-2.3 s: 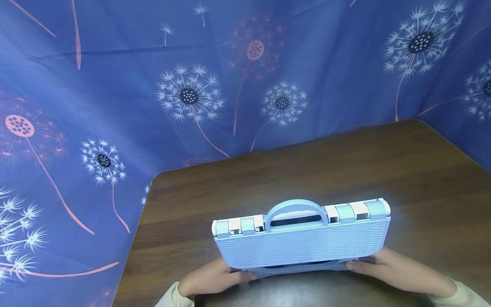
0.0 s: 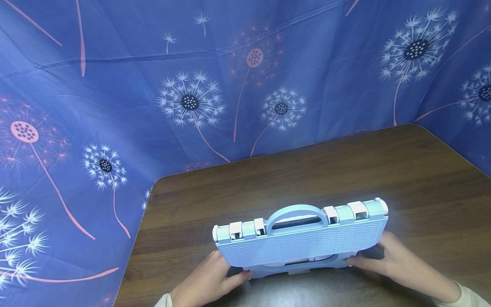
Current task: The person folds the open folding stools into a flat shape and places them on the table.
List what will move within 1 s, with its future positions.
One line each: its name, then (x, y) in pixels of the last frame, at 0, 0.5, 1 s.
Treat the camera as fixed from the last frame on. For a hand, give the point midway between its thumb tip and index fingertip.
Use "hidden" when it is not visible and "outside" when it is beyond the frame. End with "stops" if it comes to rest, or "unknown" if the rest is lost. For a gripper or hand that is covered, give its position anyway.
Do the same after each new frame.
light blue folding stool: (301, 244) (296, 236) (294, 227)

